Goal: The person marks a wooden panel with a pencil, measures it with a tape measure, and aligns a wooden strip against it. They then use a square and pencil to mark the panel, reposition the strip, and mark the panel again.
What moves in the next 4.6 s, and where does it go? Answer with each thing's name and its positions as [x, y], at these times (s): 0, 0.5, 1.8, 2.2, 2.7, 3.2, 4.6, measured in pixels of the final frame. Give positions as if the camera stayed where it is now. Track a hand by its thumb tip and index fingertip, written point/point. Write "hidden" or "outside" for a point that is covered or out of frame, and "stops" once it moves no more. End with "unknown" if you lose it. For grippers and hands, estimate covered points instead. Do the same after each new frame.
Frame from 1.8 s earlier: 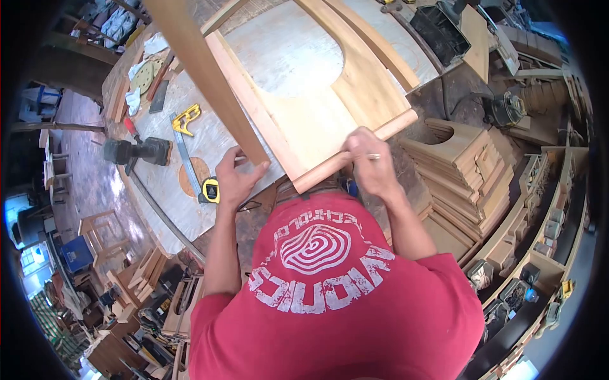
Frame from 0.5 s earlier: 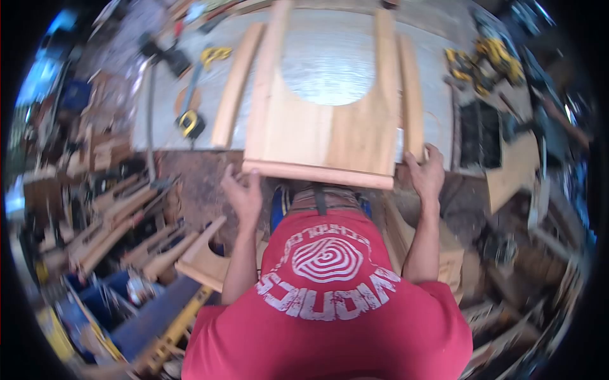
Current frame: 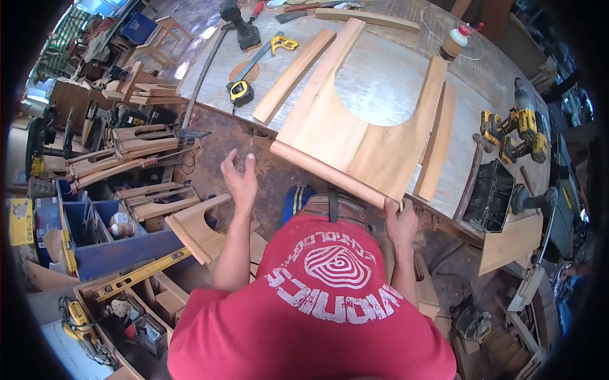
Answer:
curved wooden strip: [438, 141] [438, 141] [456, 134] stops
yellow combination square: [266, 51] [269, 46] [328, 131] [413, 176] [414, 163] stops
wooden pencil: [401, 204] [387, 211] [479, 147] [477, 151] [455, 147] [405, 120] [407, 117]
left hand: [251, 155]/[236, 150] [256, 64]/[248, 61] [328, 138]/[336, 136] [415, 178]/[418, 177] [413, 164]/[416, 160] [413, 164]/[405, 154] [412, 165]/[406, 154]
right hand: [391, 200]/[399, 202] [372, 201]/[371, 210] [456, 148]/[467, 141] [495, 133]/[471, 131] [433, 146]/[434, 141] [394, 131]/[397, 132] [405, 116]/[406, 116]

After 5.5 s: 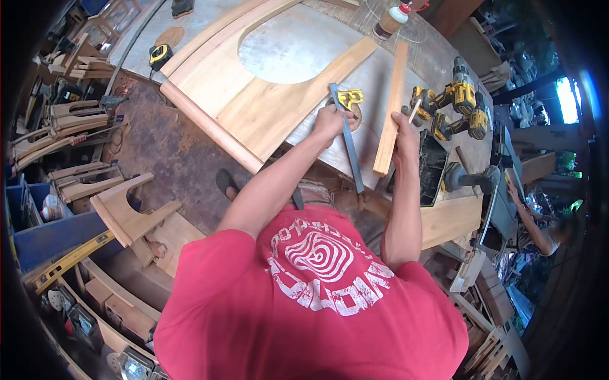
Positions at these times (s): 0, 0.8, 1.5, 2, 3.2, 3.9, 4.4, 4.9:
curved wooden strip: [393, 104] [293, 98] [287, 109] [290, 107] [295, 105] [296, 106] [297, 104] [300, 101]
yellow combination square: [344, 114] [362, 120] stops
wooden pencil: [414, 111] [306, 116] [271, 167] [273, 168] [275, 176] [276, 175] [277, 176] [281, 172]
left hand: [344, 109]/[349, 112] [314, 79]/[304, 76] [314, 91]/[307, 79] [313, 92]/[308, 81] [316, 92]/[310, 82] [316, 92]/[312, 82] [325, 97]/[319, 75] [293, 106]/[302, 86]
right hand: [392, 114]/[386, 119] [285, 122]/[291, 119] [246, 167]/[266, 166] [253, 165]/[267, 164] [261, 167]/[267, 166] stops

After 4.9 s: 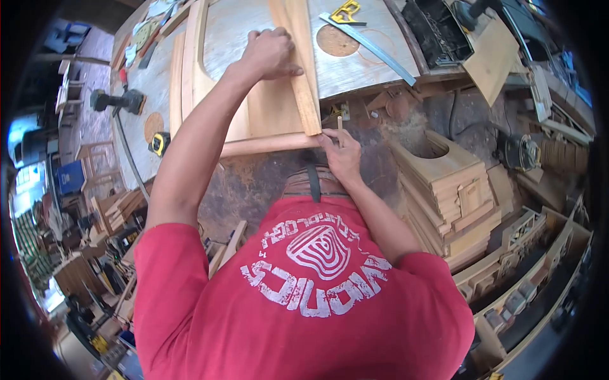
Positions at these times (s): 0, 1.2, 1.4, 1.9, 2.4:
curved wooden strip: [297, 62] [298, 67] [299, 69] [296, 60] [291, 47]
wooden pencil: [340, 126] [272, 141] [270, 129] [297, 187] hidden
left hand: [296, 71]/[285, 51] [300, 71]/[300, 47] [299, 71]/[301, 46] [304, 73]/[302, 48] [241, 94]/[231, 72]
right hand: [320, 137]/[325, 132] [258, 127]/[270, 118] [262, 128]/[270, 118] [290, 151]/[300, 139] [313, 107]/[327, 107]

